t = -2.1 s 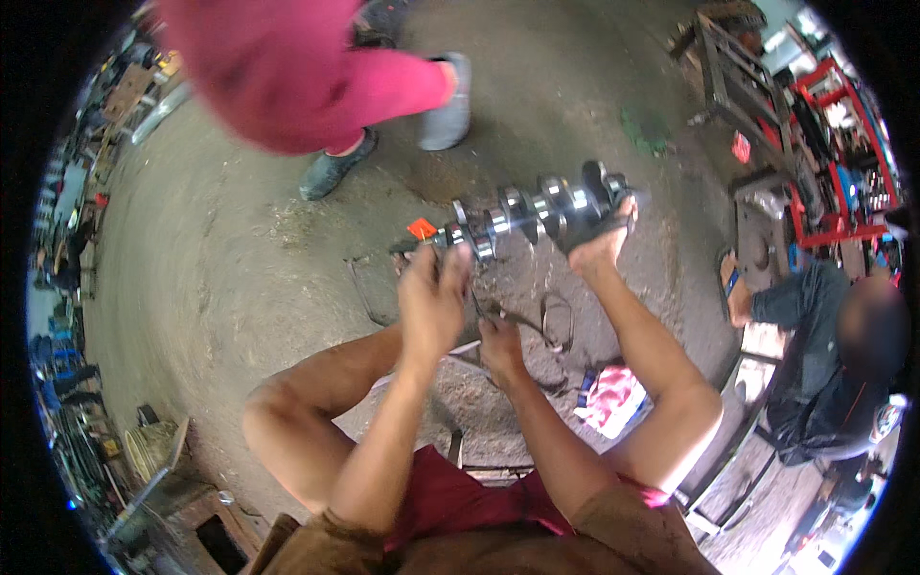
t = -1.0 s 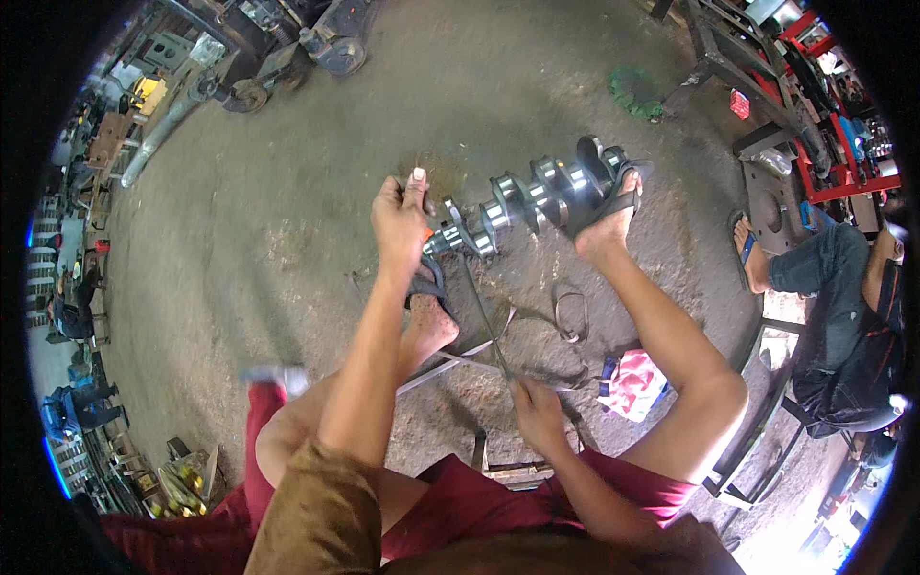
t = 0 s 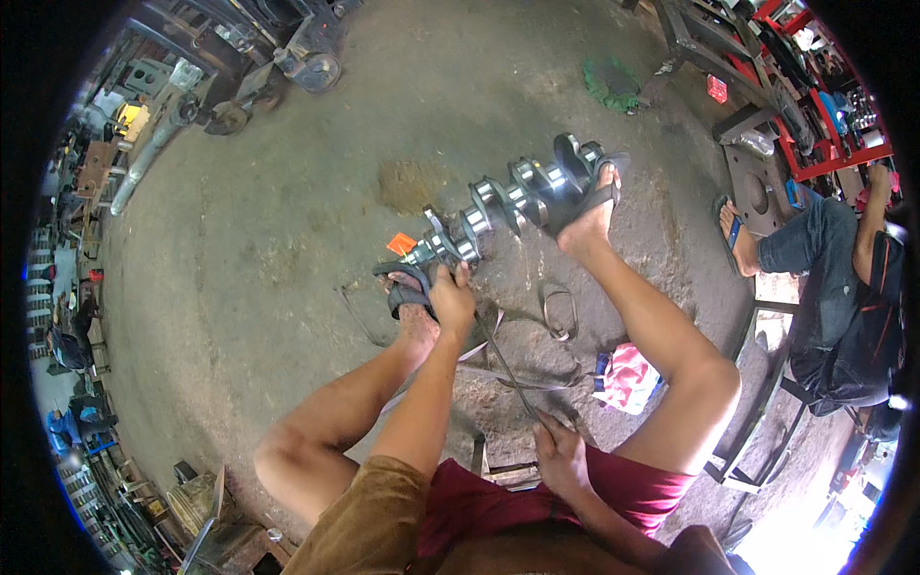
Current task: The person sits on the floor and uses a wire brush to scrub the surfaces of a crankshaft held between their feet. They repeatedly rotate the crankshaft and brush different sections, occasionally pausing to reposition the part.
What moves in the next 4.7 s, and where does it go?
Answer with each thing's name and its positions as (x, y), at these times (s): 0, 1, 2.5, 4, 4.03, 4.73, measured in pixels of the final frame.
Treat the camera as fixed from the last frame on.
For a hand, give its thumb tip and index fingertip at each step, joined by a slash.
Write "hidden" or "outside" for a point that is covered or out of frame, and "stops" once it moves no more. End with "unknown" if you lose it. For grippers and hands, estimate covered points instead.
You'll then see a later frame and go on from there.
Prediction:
long gray abrasive strip: (476, 316) (452, 264) (474, 307) (451, 289) (446, 277) (451, 270)
left hand: (461, 261)/(452, 275) (482, 288)/(472, 304) (463, 272)/(457, 287) (410, 190)/(407, 218) (401, 176)/(400, 205) (470, 286)/(457, 304)
right hand: (541, 432)/(538, 418) (510, 376)/(508, 366) (535, 417)/(532, 406) (512, 419)/(510, 412) (502, 405)/(502, 401) (510, 396)/(508, 384)

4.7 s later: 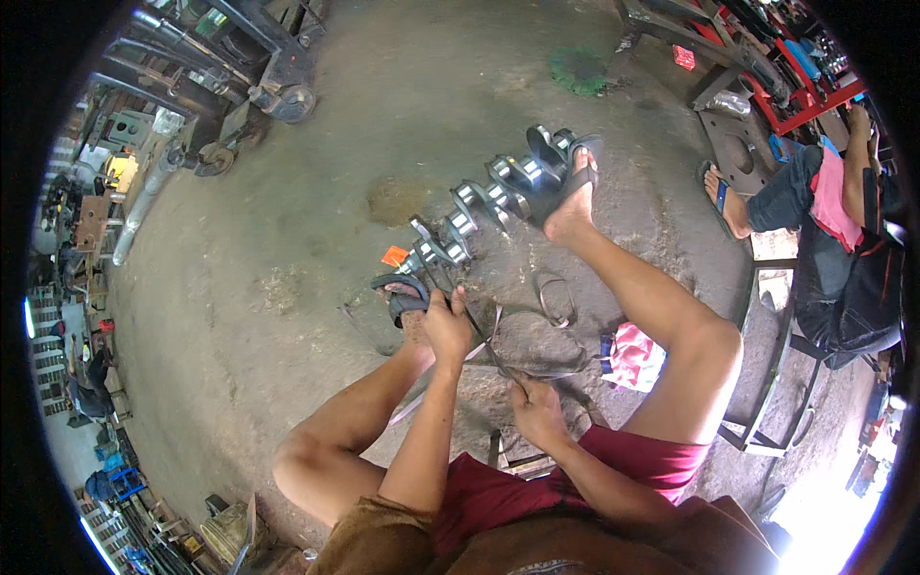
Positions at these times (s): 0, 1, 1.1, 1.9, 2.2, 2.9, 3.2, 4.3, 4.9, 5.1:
long gray abrasive strip: (440, 273) (579, 309) (577, 319) (590, 401) (690, 410) (422, 408) (468, 418) hidden (309, 500) (349, 499)
pink and blue rag: (632, 356) (632, 356) (632, 356) (632, 356) (632, 356) (700, 328) (738, 310) (429, 505) (509, 552) (617, 546)
left hand: (460, 287)/(451, 305) (419, 257)/(415, 253) (416, 257)/(413, 253) (602, 347)/(597, 327) (583, 453)/(581, 441) (405, 400)/(409, 395) (435, 380)/(417, 361) (410, 530)/(418, 465) (168, 429)/(174, 410) (141, 411)/(146, 404)
right hand: (513, 387)/(510, 376) (659, 387)/(649, 386) (653, 385)/(643, 382) (626, 415)/(622, 406) (767, 368)/(771, 357) (629, 319)/(634, 322) (758, 325)/(753, 311) (428, 524)/(444, 443) (508, 566)/(487, 532) (611, 554)/(605, 507)

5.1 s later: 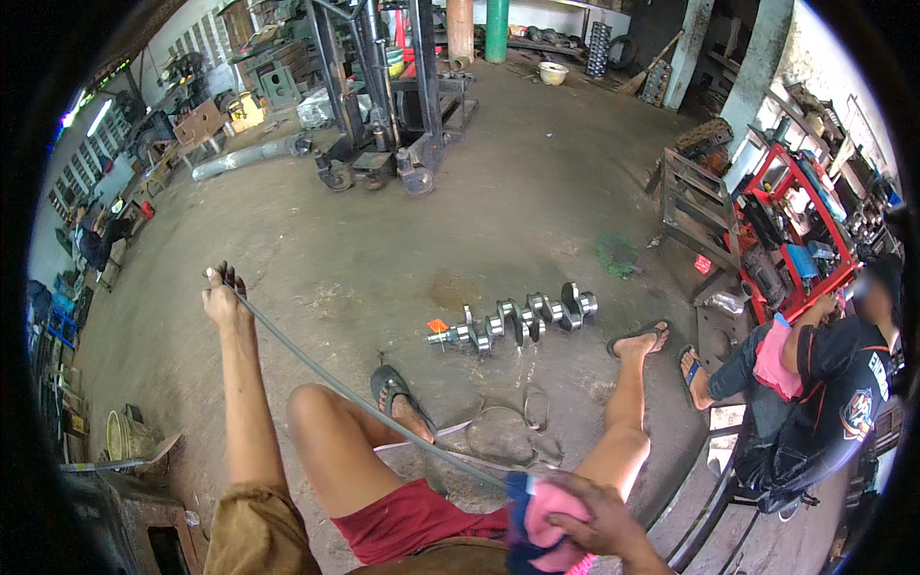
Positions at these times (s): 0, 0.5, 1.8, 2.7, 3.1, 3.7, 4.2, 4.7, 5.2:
long gray abrasive strip: (367, 410) (337, 320) (415, 356) (432, 368) (441, 393) (496, 411) (493, 363) (492, 371) (484, 366)
pink and blue rag: (548, 525) (709, 524) (611, 527) stops
left hand: (210, 268)/(214, 270) (175, 239)/(183, 243) (326, 273)/(333, 265) (345, 258)/(344, 274) (393, 316)/(396, 322) (503, 401)/(485, 407) (479, 325)/(474, 328) (483, 340)/(477, 339) (474, 329)/(469, 329)
right hand: (543, 526)/(547, 479) (727, 499)/(738, 486) (491, 430)/(497, 411) (519, 455)/(522, 464) (509, 464)/(523, 461) (501, 425)/(505, 421) (512, 393)/(513, 396) (492, 357)/(492, 354) (491, 359)/(489, 360)

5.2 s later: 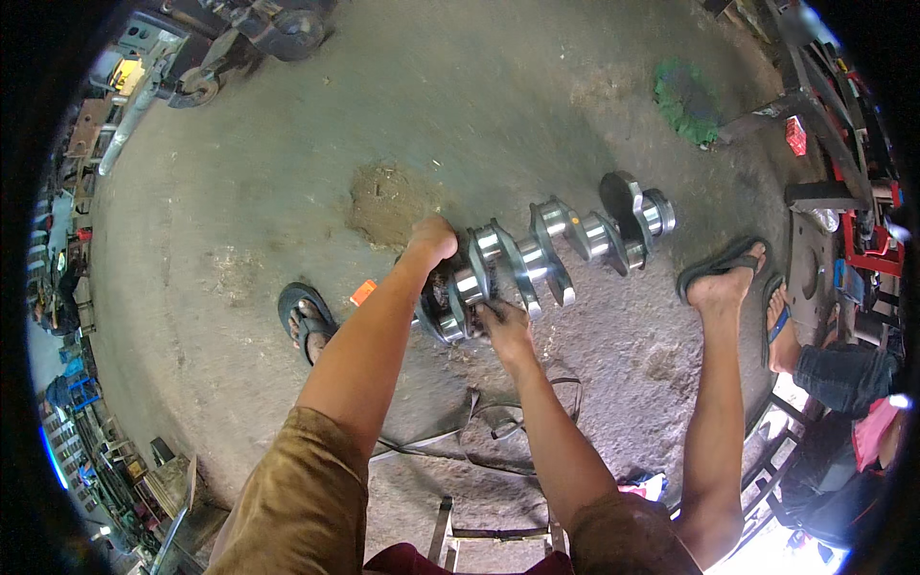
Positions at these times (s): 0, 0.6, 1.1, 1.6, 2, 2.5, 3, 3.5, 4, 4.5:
long gray abrasive strip: (471, 313) (470, 308) (486, 367) (487, 384) (484, 374) (474, 374) (472, 360) (498, 411) (464, 363) (479, 362)
left hand: (446, 246)/(440, 243) (419, 185)/(406, 195) (401, 372)/(411, 358) (413, 422)/(419, 409) (420, 404)/(437, 385) (415, 511)/(432, 478) (507, 516)/(518, 511) (484, 318)/(485, 336) (527, 542)/(524, 534) (515, 383)/(511, 392)
right hand: (479, 309)/(478, 303) (497, 372)/(496, 369) (533, 414)/(525, 416) (516, 411)/(512, 413) (517, 402)/(515, 399) (497, 374)/(492, 378) (496, 383)/(492, 392) (529, 524)/(527, 516) (504, 395)/(495, 387) (529, 487)/(522, 474)

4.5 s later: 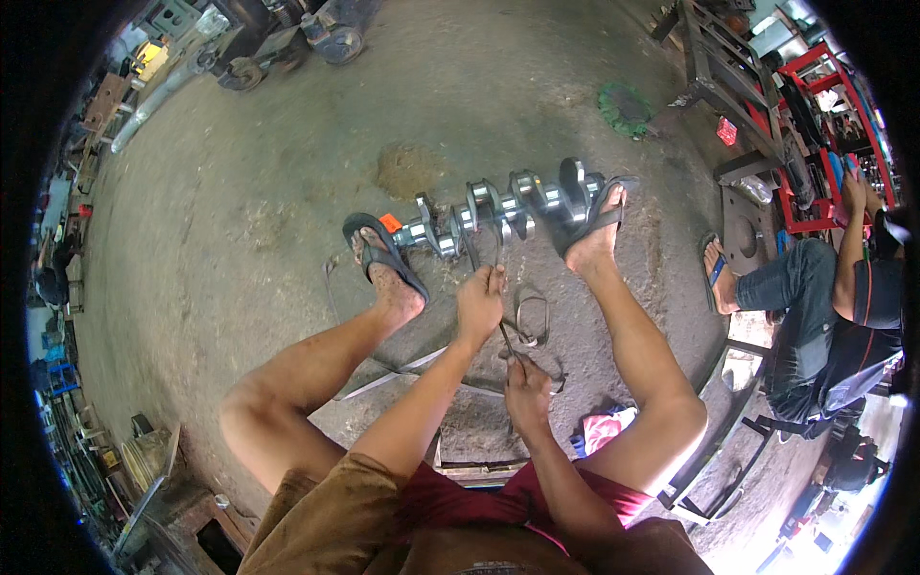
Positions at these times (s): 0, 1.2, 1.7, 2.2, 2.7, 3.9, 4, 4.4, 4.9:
long gray abrasive strip: (473, 252) (474, 257) (483, 288) (473, 248) (485, 278) (489, 272) (486, 262) (477, 241) (498, 292)
left hand: (498, 266)/(495, 283) (492, 306)/(487, 310) (486, 239)/(484, 241) (504, 308)/(497, 325) (478, 204)/(476, 216) (477, 182)/(482, 204) (493, 206)/(491, 229) (517, 312)/(507, 327) (489, 226)/(488, 246)
right hand: (513, 359)/(507, 357) (512, 361)/(510, 362) (489, 309)/(488, 313) (505, 334)/(499, 335) (522, 417)/(519, 413) (531, 407)/(528, 406) (507, 342)/(507, 345) (505, 316)/(497, 328) (547, 421)/(539, 419)

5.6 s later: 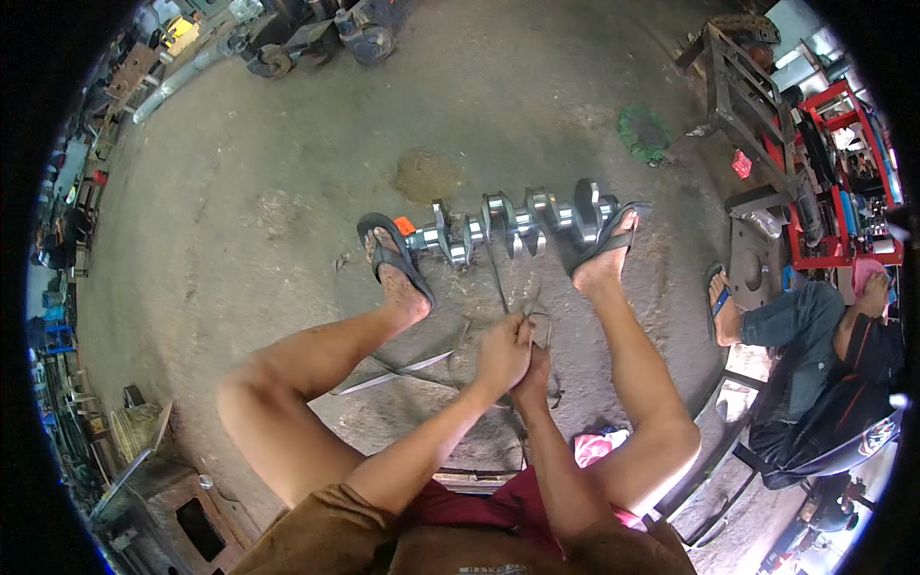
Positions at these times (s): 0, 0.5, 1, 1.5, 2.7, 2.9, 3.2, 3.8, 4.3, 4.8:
long gray abrasive strip: (492, 259) (502, 301) (488, 250) (486, 259) (500, 300) (487, 275) (483, 246) (491, 292) (478, 263) (487, 311)
left hand: (530, 321)/(524, 328) (500, 238)/(499, 247) (536, 320)/(526, 337) (506, 296)/(505, 300) (499, 269)/(500, 277) (481, 170)/(483, 198) (522, 323)/(512, 341) (484, 251)/(483, 268) (500, 330)/(496, 351) (498, 256)/(492, 269)
right hand: (512, 344)/(506, 342) (547, 443)/(533, 447) (510, 318)/(499, 327) (518, 370)/(514, 369) (528, 406)/(525, 404) (525, 408)/(524, 411) (512, 302)/(498, 311) (520, 422)/(516, 419) (496, 314)/(484, 311) (500, 397)/(496, 402)

